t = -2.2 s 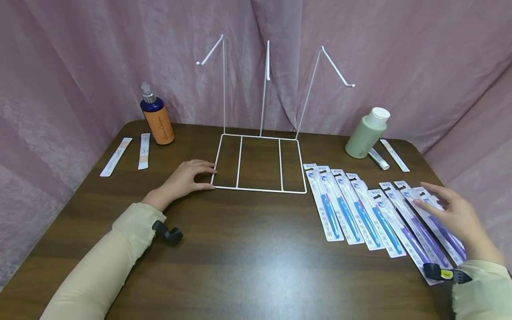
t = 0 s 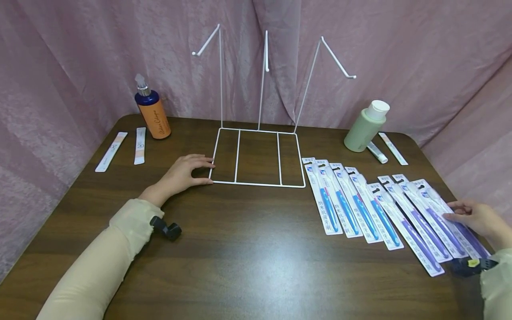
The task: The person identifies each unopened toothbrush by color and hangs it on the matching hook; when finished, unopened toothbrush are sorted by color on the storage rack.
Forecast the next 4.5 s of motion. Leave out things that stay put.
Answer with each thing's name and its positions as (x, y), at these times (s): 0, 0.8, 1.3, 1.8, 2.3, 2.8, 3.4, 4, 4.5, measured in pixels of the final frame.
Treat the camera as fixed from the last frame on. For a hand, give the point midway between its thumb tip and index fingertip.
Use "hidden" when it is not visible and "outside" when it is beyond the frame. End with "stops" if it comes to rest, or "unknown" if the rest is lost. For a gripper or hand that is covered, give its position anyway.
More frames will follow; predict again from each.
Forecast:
purple toothbrush in blister pack: (451, 221) (461, 212) (454, 183) (430, 155) (400, 130) (367, 119) (346, 124) (332, 114) (325, 102)
right hand: (442, 212) (448, 201) (447, 172) (430, 148) (400, 128) (368, 117) (347, 121) (334, 111) (327, 100)

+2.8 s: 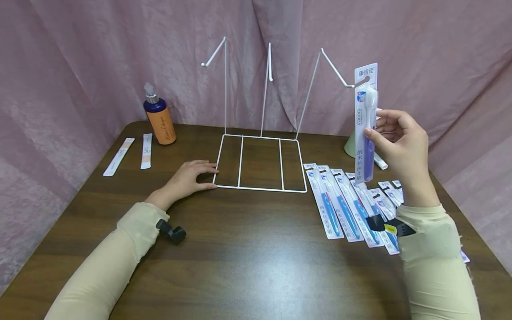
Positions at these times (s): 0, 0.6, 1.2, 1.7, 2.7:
purple toothbrush in blister pack: (365, 124) (345, 129) (332, 119) (325, 109) (316, 94)
right hand: (367, 123) (346, 127) (334, 118) (327, 107) (317, 93)

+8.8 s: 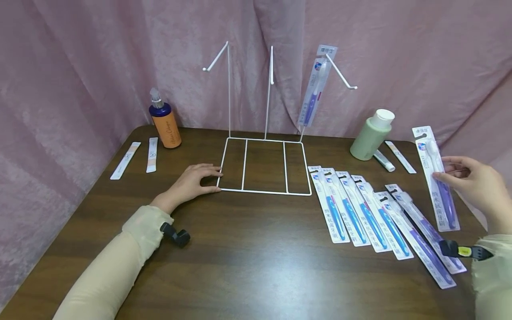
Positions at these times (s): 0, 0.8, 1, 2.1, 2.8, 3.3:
purple toothbrush in blister pack: (436, 180) (393, 142) (382, 134) (346, 129) (332, 111) (323, 101)
right hand: (433, 168) (392, 135) (382, 128) (345, 125) (331, 108) (324, 98)

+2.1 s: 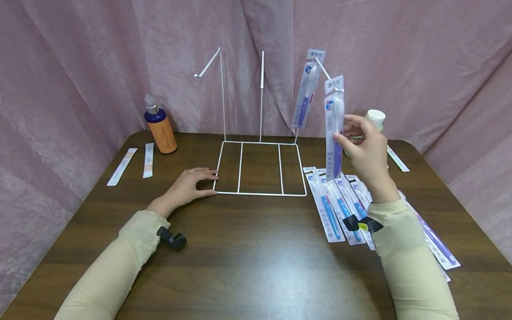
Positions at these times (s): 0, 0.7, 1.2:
purple toothbrush in blister pack: (334, 130) (321, 113) (314, 103)
right hand: (336, 126) (322, 110) (315, 100)

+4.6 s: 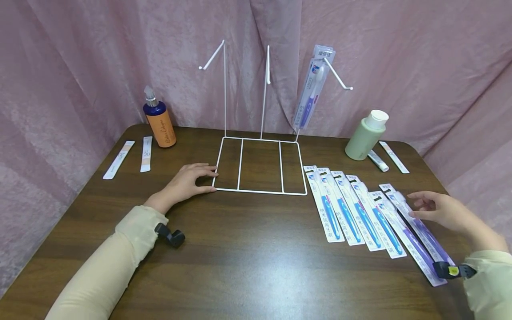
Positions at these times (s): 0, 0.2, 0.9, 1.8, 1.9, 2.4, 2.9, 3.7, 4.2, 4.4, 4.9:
purple toothbrush in blister pack: (417, 226) (417, 226) (419, 226) (431, 213) (433, 208) (428, 177) (399, 149) (370, 128) (353, 130) (347, 131) (337, 124)
right hand: (403, 205) (405, 210) (404, 215) (421, 200) (424, 195) (421, 166) (398, 140) (372, 126) (354, 128) (348, 128) (338, 122)

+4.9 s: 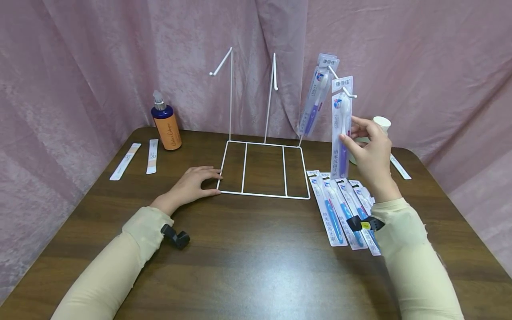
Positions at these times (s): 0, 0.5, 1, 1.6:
purple toothbrush in blister pack: (341, 129) (331, 117) (324, 109) (321, 104)
right hand: (342, 127) (333, 115) (326, 107) (323, 105)

